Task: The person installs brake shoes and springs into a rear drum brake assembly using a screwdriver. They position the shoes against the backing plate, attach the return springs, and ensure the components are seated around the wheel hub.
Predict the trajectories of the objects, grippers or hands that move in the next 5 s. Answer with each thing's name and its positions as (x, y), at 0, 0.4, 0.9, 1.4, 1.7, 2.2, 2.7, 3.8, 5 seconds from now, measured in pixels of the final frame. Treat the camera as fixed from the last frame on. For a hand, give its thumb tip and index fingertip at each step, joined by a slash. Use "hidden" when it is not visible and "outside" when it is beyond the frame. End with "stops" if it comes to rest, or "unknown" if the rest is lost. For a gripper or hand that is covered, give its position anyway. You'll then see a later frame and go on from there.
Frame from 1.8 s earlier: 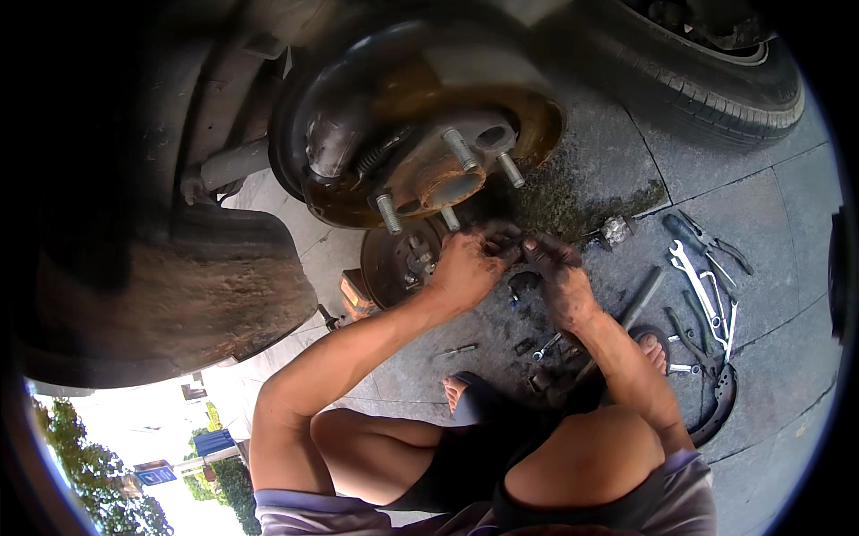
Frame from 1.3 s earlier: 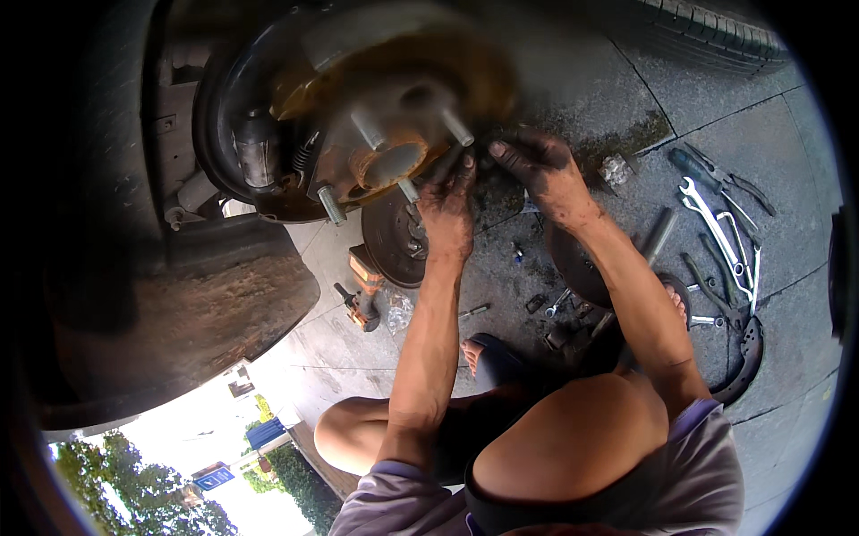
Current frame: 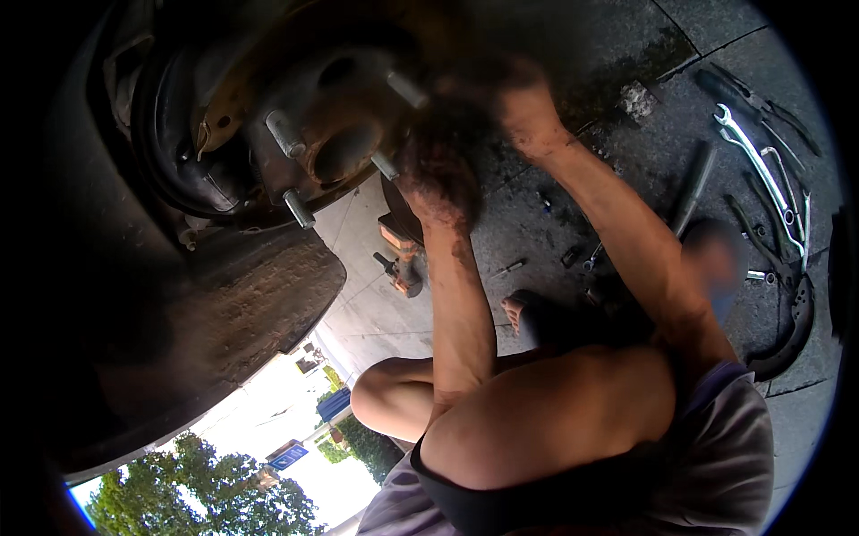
gold-colored brake shoe: (342, 16) (346, 21) (350, 25) (344, 24) (339, 25) (338, 31) (336, 28) outside outside
left hand: (401, 136)/(412, 116) (398, 131)/(412, 112) (398, 133)/(407, 113) (408, 131)/(417, 112) (393, 132)/(413, 112) (387, 135)/(406, 121) (409, 127)/(421, 121) (473, 80)/(462, 70) (468, 83)/(473, 63)
right hand: (443, 94)/(450, 77) (432, 96)/(451, 74) (443, 89)/(456, 72) (444, 85)/(458, 72) (435, 83)/(448, 72) (428, 84)/(430, 88) (478, 87)/(433, 77) (469, 73)/(471, 68) outside

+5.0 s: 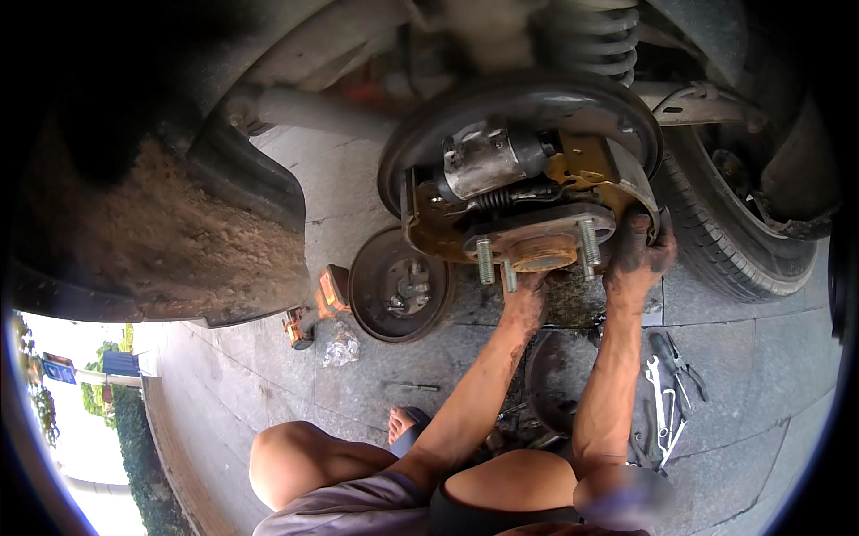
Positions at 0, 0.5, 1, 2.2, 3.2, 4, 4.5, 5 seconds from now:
left hand: (547, 257)/(551, 244) (527, 255)/(538, 243) (524, 255)/(536, 244) (552, 254)/(560, 236) (564, 262)/(561, 242) (568, 277)/(563, 238) (564, 275)/(569, 238) (566, 260)/(566, 242)
right hand: (630, 209)/(630, 198) (624, 215)/(620, 205) (617, 220)/(616, 208) (612, 205)/(624, 189) (618, 173)/(628, 150) (610, 176)/(625, 147) (632, 174)/(636, 149) (625, 174)/(629, 152)

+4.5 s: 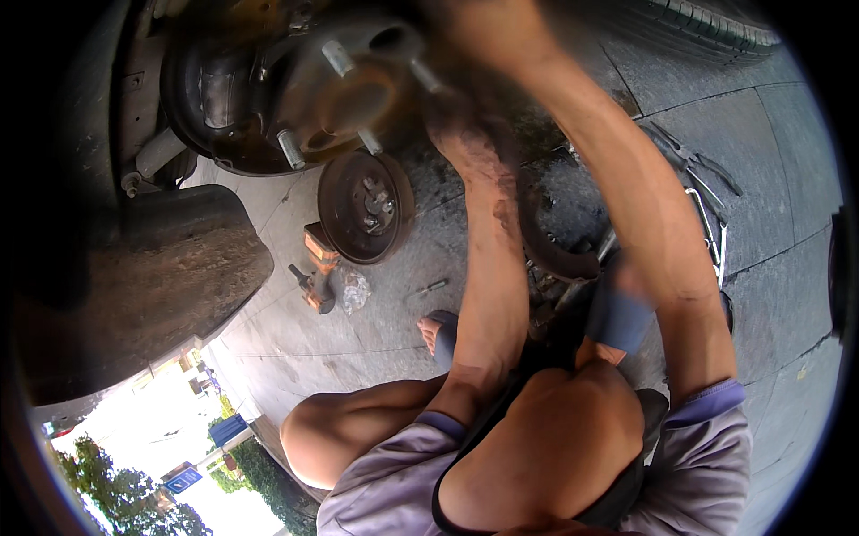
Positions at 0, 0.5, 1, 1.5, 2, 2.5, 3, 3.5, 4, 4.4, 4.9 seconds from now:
left hand: (475, 106)/(449, 69) (456, 90)/(447, 74) (447, 93)/(441, 77) (466, 91)/(452, 85) (450, 94)/(451, 84) (470, 95)/(460, 87) (455, 91)/(447, 81) (446, 84)/(445, 77) (498, 159)/(502, 133) (294, 60)/outside (270, 47)/(218, 5)
right hand: outside outside outside outside outside outside (387, 5)/outside outside (422, 8)/outside (412, 5)/outside (414, 1)/outside

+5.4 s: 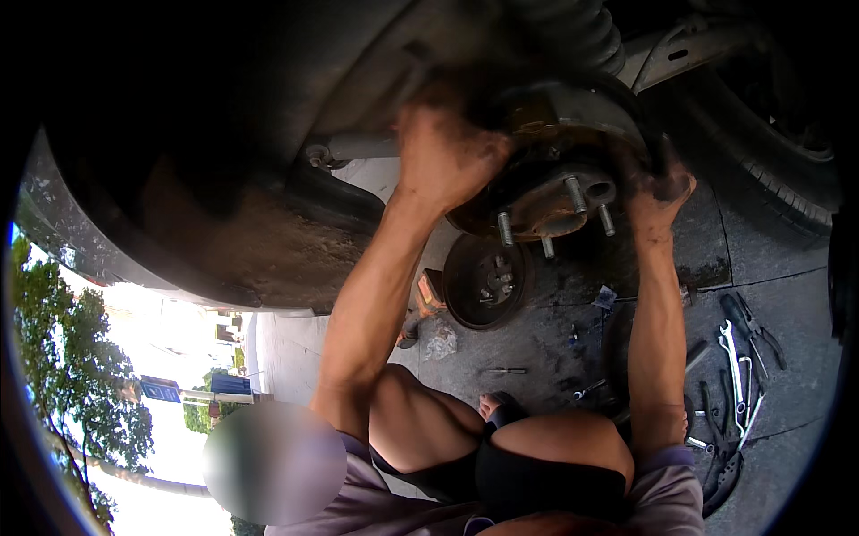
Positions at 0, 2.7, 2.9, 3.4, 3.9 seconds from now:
teal-handled screwdriver: (742, 326) (631, 263) (629, 264) (622, 251) (603, 222)
gold-colored brake shoe: (591, 118) (610, 165) (613, 166) (618, 171) (608, 169)
left hand: (511, 139)/(489, 95) (624, 139)/(572, 64) (622, 135)/(577, 68) (628, 138)/(588, 75) (618, 130)/(582, 72)
right hand: (610, 140)/(632, 123) (645, 289)/(636, 265) (643, 298)/(634, 266) (617, 275)/(620, 251) (587, 235)/(601, 214)

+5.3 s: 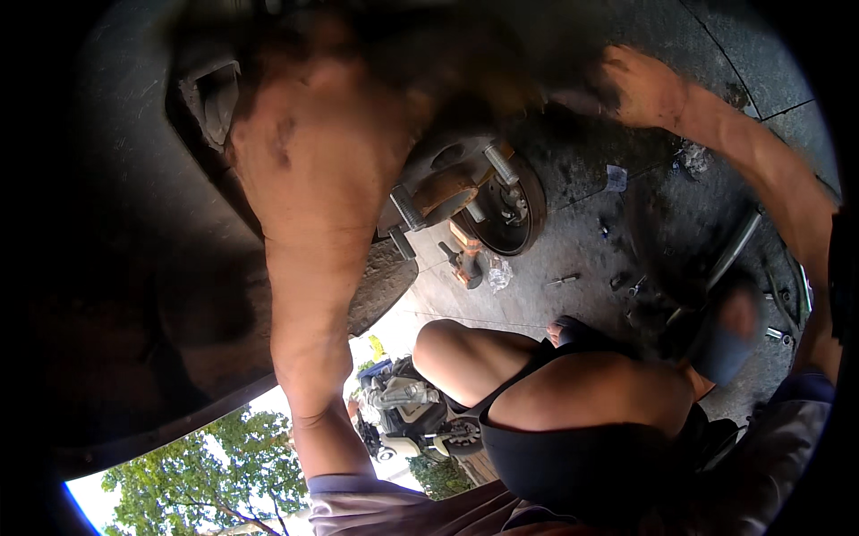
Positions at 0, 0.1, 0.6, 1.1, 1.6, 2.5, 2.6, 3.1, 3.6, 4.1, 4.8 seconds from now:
teal-handled screwdriver: (561, 96) (563, 101) (570, 93) (574, 95) (692, 92) (716, 128) stops
gold-colored brake shoe: (470, 87) (466, 80) (475, 94) (468, 83) (497, 89) (406, 79) (412, 61) (421, 51) (428, 44) (412, 38) outside
left hand: (420, 65)/(342, 25) (417, 76)/(346, 31) (393, 107)/(352, 59) (429, 66)/(338, 55) (369, 73)/(297, 37) (235, 114)/(199, 70) (71, 275)/(56, 155) (57, 243)/(127, 111) (70, 265)/(128, 104) (134, 299)/(104, 243) (347, 236)/(337, 194)
right hand: (589, 103)/(581, 73) (577, 104)/(571, 76) (589, 94)/(580, 69) (572, 111)/(577, 78) (694, 66)/(695, 43) (470, 6)/outside (488, 16)/outside (502, 3)/outside outside outside outside

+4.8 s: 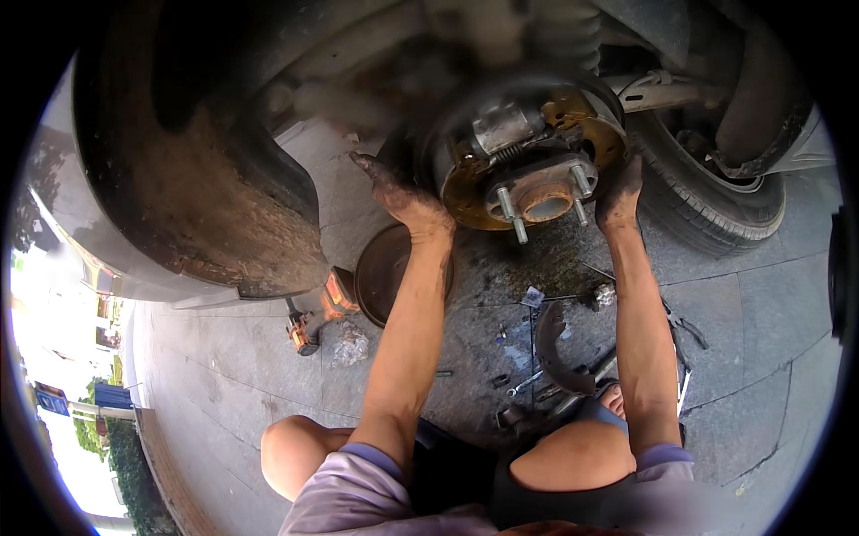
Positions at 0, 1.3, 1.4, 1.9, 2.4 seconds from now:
left hand: (383, 169)/(373, 138) (379, 158)/(393, 140) (377, 152)/(407, 134) (391, 151)/(405, 132) (383, 144)/(408, 128)
right hand: (634, 143)/(613, 130) (620, 62)/(607, 51) (625, 66)/(614, 53) (597, 52)/(600, 42) (593, 52)/(613, 41)

